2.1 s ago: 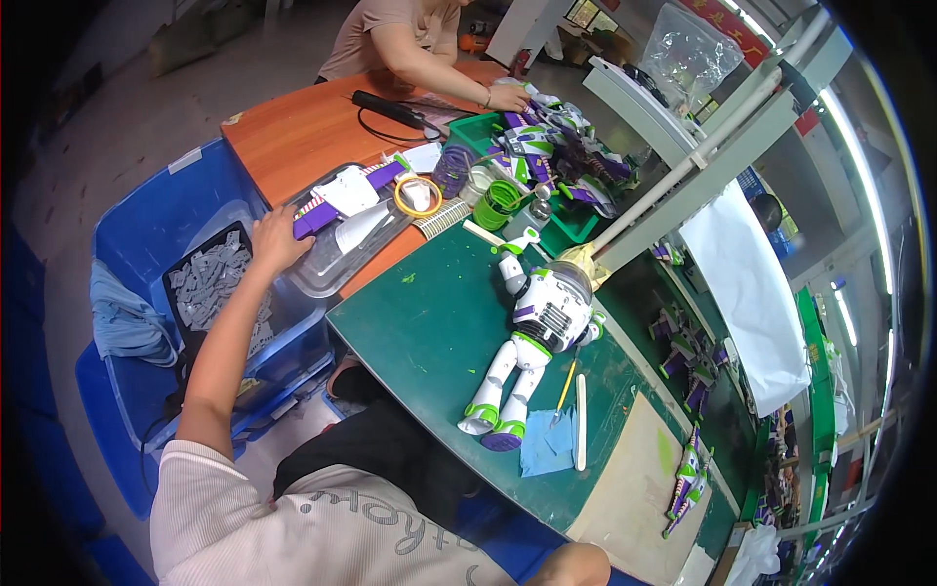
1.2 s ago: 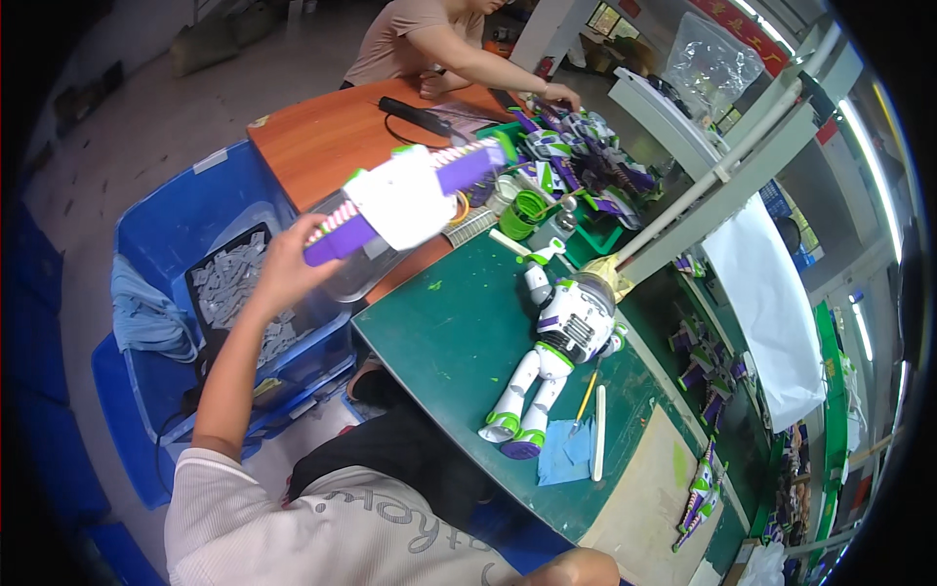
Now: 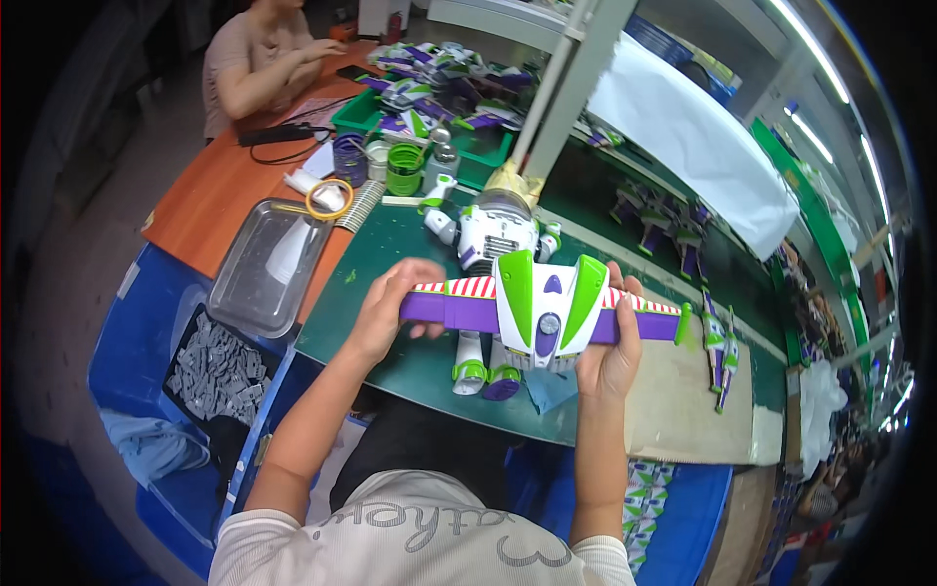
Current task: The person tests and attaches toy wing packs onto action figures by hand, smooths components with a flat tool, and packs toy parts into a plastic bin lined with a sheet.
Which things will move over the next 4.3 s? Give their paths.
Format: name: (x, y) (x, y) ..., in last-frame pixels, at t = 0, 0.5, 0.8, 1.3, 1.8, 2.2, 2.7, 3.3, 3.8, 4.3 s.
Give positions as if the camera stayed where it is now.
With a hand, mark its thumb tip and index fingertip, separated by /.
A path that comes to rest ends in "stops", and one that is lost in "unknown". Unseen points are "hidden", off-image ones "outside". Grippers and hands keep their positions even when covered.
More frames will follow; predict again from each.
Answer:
white, green and purple toy wing pack: (549, 311) (530, 327) (516, 340) (582, 289) (476, 284) (484, 242) (496, 248) (492, 241) (498, 235) (497, 235)
left hand: (406, 267)/(426, 272) (423, 261)/(422, 300) (418, 253)/(405, 290) (429, 275)/(495, 278) (429, 254)/(454, 261) (432, 252)/(449, 255) (450, 249)/(464, 261) (470, 224)/(470, 223) (469, 232)/(469, 224) (457, 201)/(467, 189)
right hand: (638, 299)/(630, 274) (635, 319)/(612, 327) (561, 355)/(571, 304) (590, 303)/(593, 286) (484, 305)/(517, 256) (482, 249)/(512, 208) (494, 256)/(525, 230) (504, 217)/(504, 194) (505, 206)/(504, 193) (508, 207)/(508, 194)

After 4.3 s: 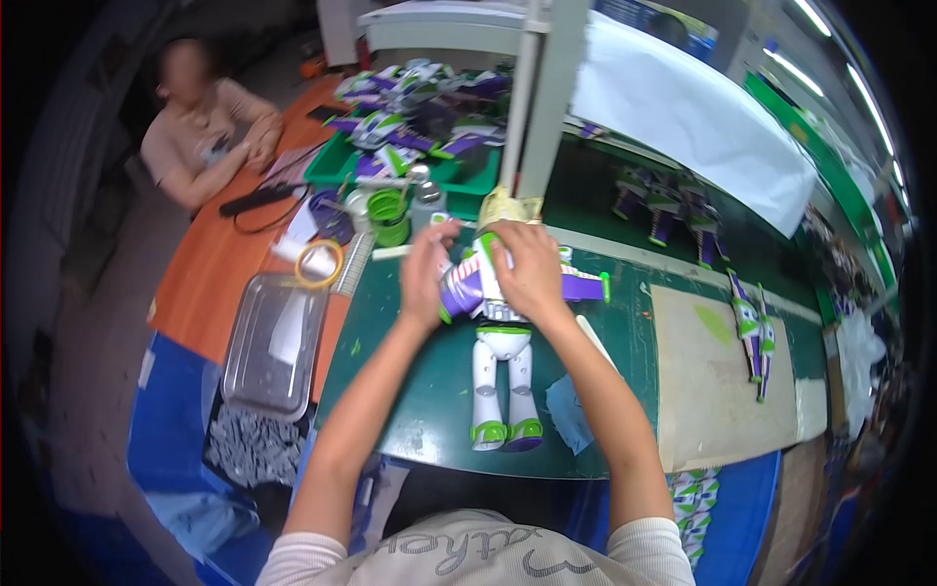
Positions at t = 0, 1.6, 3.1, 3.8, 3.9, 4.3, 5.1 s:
white, green and purple toy wing pack: (495, 278) (691, 530) hidden hidden hidden hidden hidden
white, green and purple toy wing pack: hidden hidden hidden (665, 198) (671, 198) (669, 192) (652, 329)
bunch of toy wing packs: (671, 208) (671, 208) (671, 208) (678, 206) (680, 206) (683, 203) (699, 342)
left hand: (442, 253)/(452, 232) (657, 542)/(688, 513) (623, 220)/(598, 207) (651, 194)/(647, 197) (660, 201)/(657, 204) (683, 207)/(684, 210) (640, 357)/(651, 358)
right hand: (501, 244)/(499, 227) (686, 535)/(720, 530) (767, 409)/(775, 400) (697, 212)/(702, 212) (703, 215)/(701, 214) (698, 217)/(697, 220) (709, 385)/(725, 381)

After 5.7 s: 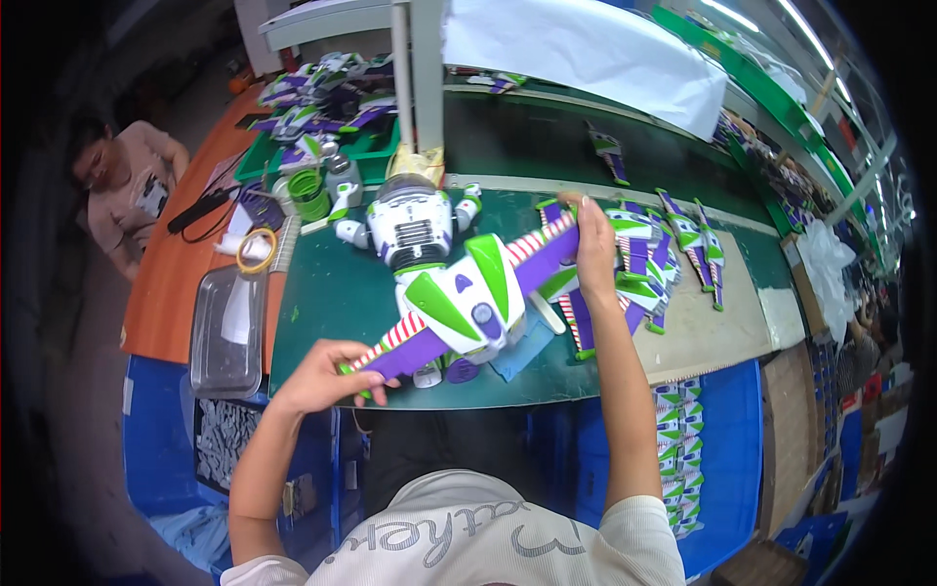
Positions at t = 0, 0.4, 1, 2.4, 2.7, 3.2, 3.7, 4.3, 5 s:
white, green and purple toy wing pack: (468, 300) (419, 296) (403, 322) (401, 252) (395, 249) (391, 248) (388, 253) (373, 302) (389, 227)
flat white filing stick: (546, 312) (546, 312) (546, 312) (458, 334) (459, 347) (461, 350) (461, 321) (525, 285) (525, 285)
left hand: (380, 373)/(386, 371) (286, 283)/(306, 318) (310, 296)/(379, 277) (417, 353)/(406, 308) (415, 349)/(403, 305) (413, 349)/(400, 305) (411, 350)/(401, 311) (293, 310)/(341, 277) (363, 249)/(383, 243)
right hand: (573, 209)/(561, 212) (539, 233)/(520, 243) (408, 304)/(411, 284) (436, 351)/(399, 319) (434, 350)/(402, 321) (431, 359)/(397, 332) (435, 328)/(406, 302) (381, 303)/(398, 265) (395, 210)/(398, 173)

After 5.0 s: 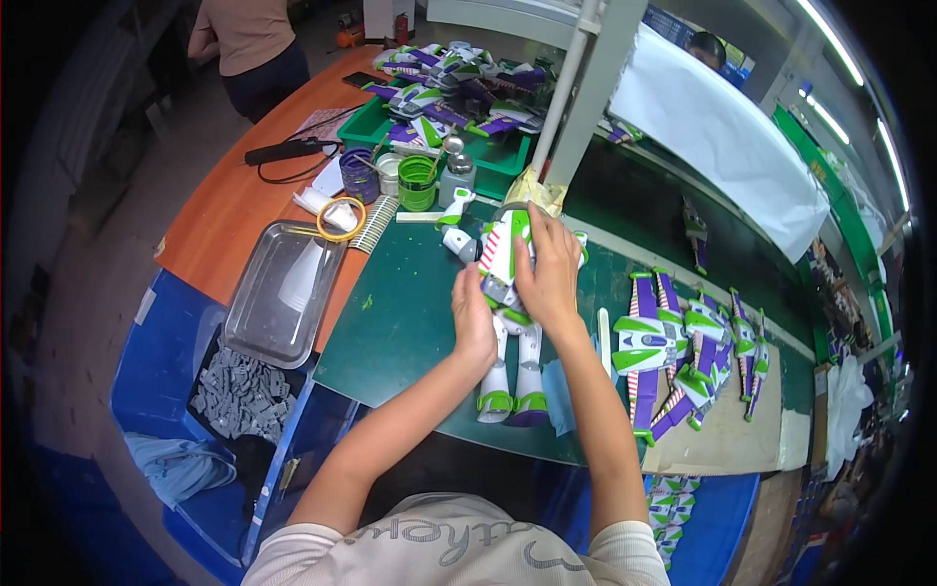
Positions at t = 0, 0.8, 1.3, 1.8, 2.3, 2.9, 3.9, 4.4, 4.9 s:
white, green and purple toy wing pack: (505, 256) (518, 261) (520, 252) (529, 254) (524, 259) (624, 406) outside hidden hidden
left hand: (468, 267)/(488, 266) (495, 247)/(489, 236) (418, 235)/(435, 227) (514, 249)/(518, 224) (481, 255)/(472, 232) (582, 435)/(580, 382) (639, 436)/(651, 396) (667, 423)/(665, 393) (669, 428)/(656, 422)
right hand: (521, 244)/(536, 208) (530, 218)/(525, 205) (526, 218)/(524, 209) (559, 212)/(560, 200) (575, 265)/(574, 246) (605, 447)/(687, 403) outside (672, 429)/(672, 413) (682, 440)/(673, 427)

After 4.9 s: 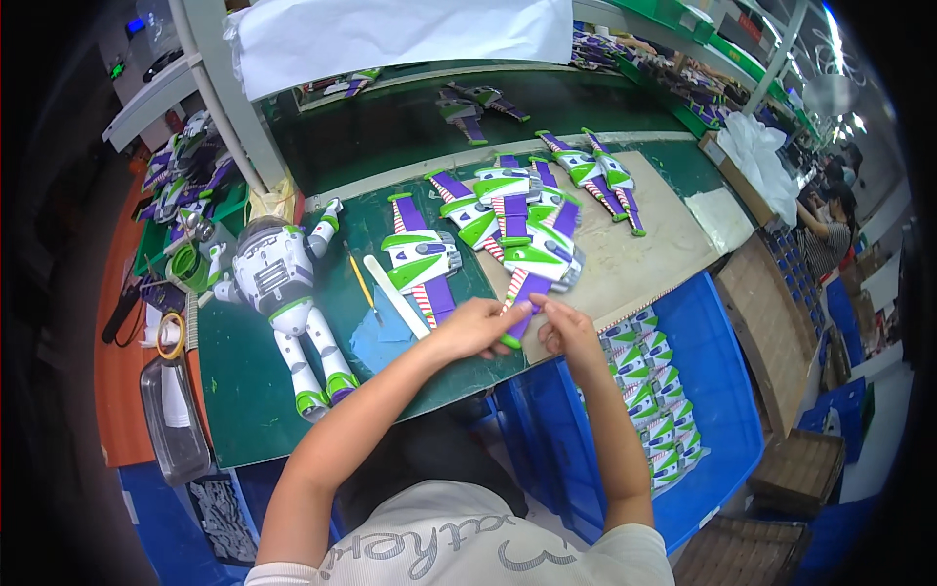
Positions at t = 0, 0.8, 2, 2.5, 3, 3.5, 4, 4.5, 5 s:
white, green and purple toy wing pack: (542, 256) (377, 340) (272, 270) (294, 264) (287, 262) (283, 253) (273, 271) (463, 358) (651, 454)
left hand: (518, 308)/(508, 310) (241, 332)/(252, 375) (243, 313)/(253, 299) (261, 277)/(265, 269) (185, 304)/(197, 285) (257, 272)/(245, 249) (275, 308)/(242, 289) (448, 427)/(416, 350) (463, 346)/(447, 306)
right hand: (549, 308)/(534, 301) (427, 300)/(424, 249) (252, 263)/(253, 227) (258, 242)/(259, 220) (255, 242)/(258, 221) (319, 179)/(328, 169) (278, 281)/(312, 224) (454, 357)/(487, 318) (659, 443)/(665, 453)

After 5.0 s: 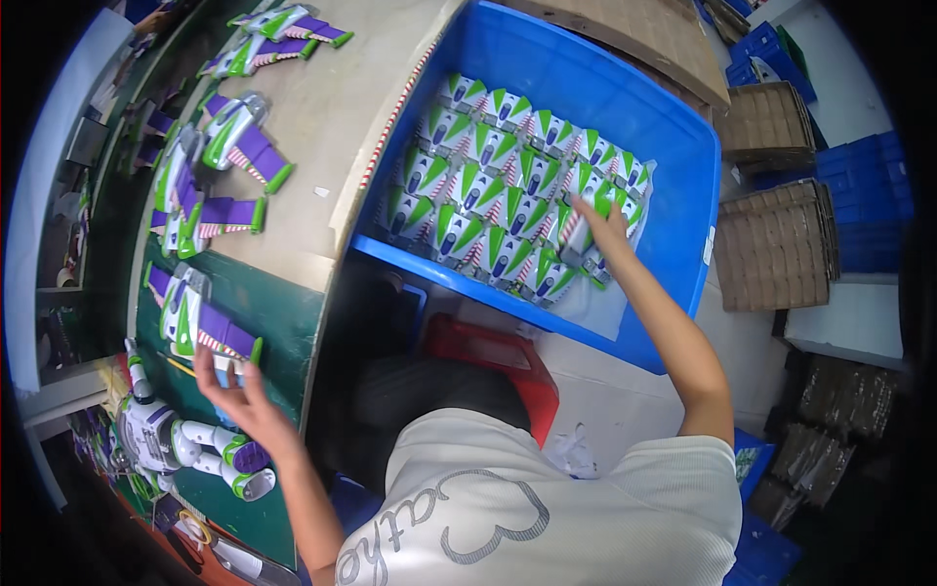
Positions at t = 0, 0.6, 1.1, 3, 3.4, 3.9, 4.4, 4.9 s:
white, green and purple toy wing pack: (581, 220) (585, 284) (490, 129) hidden hidden hidden hidden hidden
white liner sheet: (51, 176) (51, 176) hidden (45, 190) (45, 192) (43, 191) (43, 190) (39, 204)
left hand: (244, 369)/(206, 352) (225, 383)/(182, 369) unknown
right hand: (575, 209)/(597, 206) (583, 275)/(616, 269) (498, 138)/(514, 112) unknown

